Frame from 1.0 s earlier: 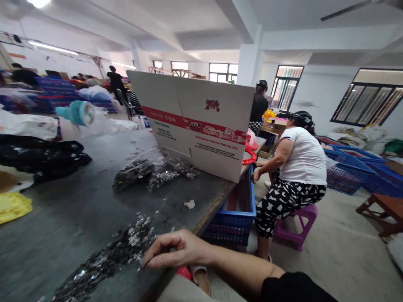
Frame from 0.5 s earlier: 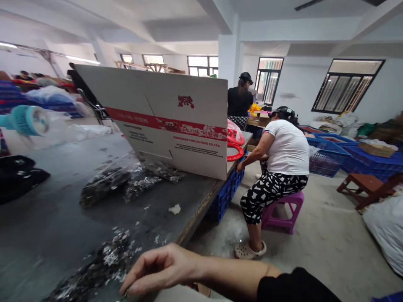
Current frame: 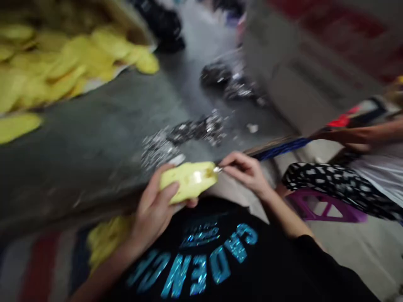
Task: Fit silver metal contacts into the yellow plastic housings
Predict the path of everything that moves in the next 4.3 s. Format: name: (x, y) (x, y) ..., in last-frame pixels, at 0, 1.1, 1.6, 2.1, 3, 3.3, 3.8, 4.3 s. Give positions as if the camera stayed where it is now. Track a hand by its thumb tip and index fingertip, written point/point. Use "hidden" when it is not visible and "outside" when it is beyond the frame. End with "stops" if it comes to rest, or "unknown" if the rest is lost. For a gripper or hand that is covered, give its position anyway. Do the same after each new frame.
yellow plastic housing: hidden (182, 181) (181, 184) (183, 184) (187, 184) (195, 189) (203, 196) (194, 184)
silver metal contact: (217, 169) (206, 168) (207, 169) (205, 171) (203, 175) hidden hidden hidden
right hand: (218, 172)/(216, 171) (211, 171)/(206, 171) (211, 172)/(206, 174) (209, 175)/(204, 174) (204, 178)/(202, 161) (201, 183)/(202, 166) (211, 183)/(208, 169) (203, 179)/(207, 167)

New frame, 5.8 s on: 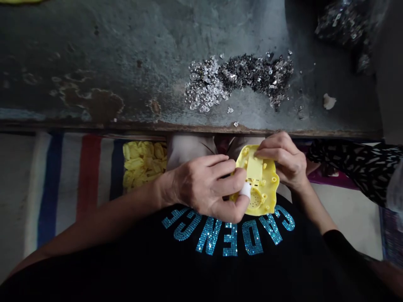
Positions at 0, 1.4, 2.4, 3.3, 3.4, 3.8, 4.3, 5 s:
yellow plastic housing: (258, 180) (206, 139) (220, 149) (223, 155) (222, 154) (226, 153) (252, 152) (246, 154)
silver metal contact: hidden hidden (240, 146) (232, 145) (232, 144) (233, 145) hidden hidden
left hand: (236, 185)/(240, 197) (198, 139)/(197, 118) (221, 144)/(212, 147) (232, 147)/(219, 151) (230, 145)/(220, 150) (232, 148)/(220, 150) (253, 182)/(241, 150) (247, 189)/(240, 158)
right hand: (256, 165)/(250, 157) (249, 123)/(251, 128) (239, 144)/(242, 147) (232, 144)/(234, 146) (234, 142)/(234, 143) (231, 146)/(231, 126) (230, 159)/(235, 130) (249, 154)/(261, 125)

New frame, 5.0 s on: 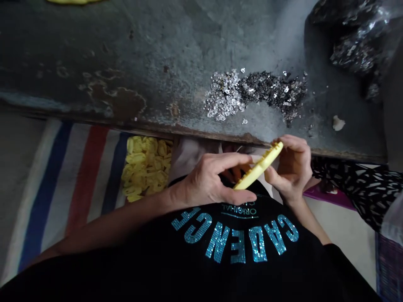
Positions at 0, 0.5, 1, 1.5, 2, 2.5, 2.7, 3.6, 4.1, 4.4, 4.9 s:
yellow plastic housing: (259, 166) (219, 152) (223, 144) (221, 143) (228, 145) (233, 153) (232, 156) (233, 156) (235, 156) (235, 157) (240, 154)
silver metal contact: hidden hidden (260, 121) (261, 122) (262, 130) (252, 147) (247, 150) (246, 151) stops
left hand: (257, 202)/(253, 169) (212, 173)/(214, 125) (207, 149)/(215, 124) (208, 147)/(215, 124) (215, 143)/(224, 126) (228, 151)/(234, 133) (229, 153)/(235, 135) (226, 153)/(233, 136) (231, 168)/(234, 134) (231, 172)/(233, 133) (236, 177)/(235, 132)
right hand: (261, 167)/(278, 141) (262, 111)/(257, 100) (278, 124)/(276, 125) (262, 126)/(261, 126) (263, 131)/(264, 131) (253, 151)/(251, 150) (252, 154)/(246, 153) (257, 156)/(249, 154) (261, 157)/(252, 154) (257, 158)/(249, 156) (257, 156)/(256, 139)

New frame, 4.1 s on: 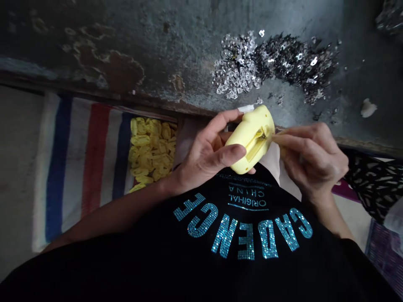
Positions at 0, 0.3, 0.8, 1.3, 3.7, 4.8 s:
yellow plastic housing: (251, 139) (251, 140) (256, 137) (278, 142) hidden hidden
yellow plastic housing: hidden hidden hidden hidden (250, 105) (216, 151)
left hand: (248, 153)/(249, 113) (247, 158)/(249, 113) (252, 164)/(251, 111) (276, 197)/(292, 129) (288, 98)/(276, 54) (220, 131)/(212, 134)
right hand: (278, 143)/(270, 138) (274, 144)/(265, 140) (274, 141)/(276, 121) (274, 140)/(283, 107) (269, 121)/(265, 102) (311, 113)/(309, 112)

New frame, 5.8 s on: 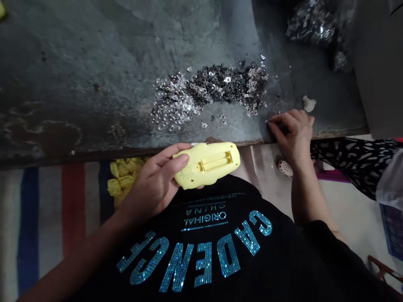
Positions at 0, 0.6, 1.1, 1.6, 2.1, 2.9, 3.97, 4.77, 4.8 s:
yellow plastic housing: (207, 164) (206, 163) (204, 169) (201, 175) (201, 176) (200, 174) (222, 189) (184, 156) (188, 159)
silver metal contact: (267, 122) (260, 126) (234, 153) (222, 152) (221, 153) (212, 157) hidden hidden hidden
left hand: (196, 152)/(197, 148) (195, 150)/(193, 148) (196, 165)/(198, 147) (201, 180)/(202, 148) (202, 183)/(202, 146) (194, 178)/(202, 146) (197, 250)/(234, 161) (195, 179)/(200, 161) (193, 177)/(201, 163)
right hand: (270, 123)/(271, 123) (263, 128)/(262, 131) (236, 157)/(233, 156) (230, 159)/(221, 159) (230, 158)/(219, 160) (239, 158)/(221, 156) (237, 168)/(239, 162) (216, 181)/(217, 155) (215, 183)/(217, 152)

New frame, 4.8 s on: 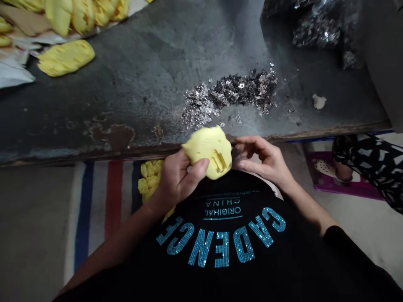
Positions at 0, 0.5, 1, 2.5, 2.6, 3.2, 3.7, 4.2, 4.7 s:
yellow plastic housing: (208, 152) (212, 158) (216, 177) (213, 159) (213, 159) (215, 159) (213, 156) (234, 166) (231, 163)
silver metal contact: hidden hidden (239, 119) (225, 154) (228, 155) (227, 154) (220, 156) hidden hidden
left hand: (213, 165)/(218, 157) (199, 159)/(199, 152) (213, 170)/(219, 169) (201, 148)/(215, 141) (201, 148)/(213, 141) (207, 152)/(213, 141) (204, 149)/(212, 138) (234, 207)/(235, 147) (225, 203)/(230, 176)
right hand: (232, 169)/(232, 145) (237, 146)/(238, 138) (241, 122)/(242, 122) (229, 157)/(223, 158) (230, 157)/(224, 159) (232, 160)/(225, 162) (233, 153)/(227, 140) (237, 164)/(237, 133) (236, 162)/(236, 132)

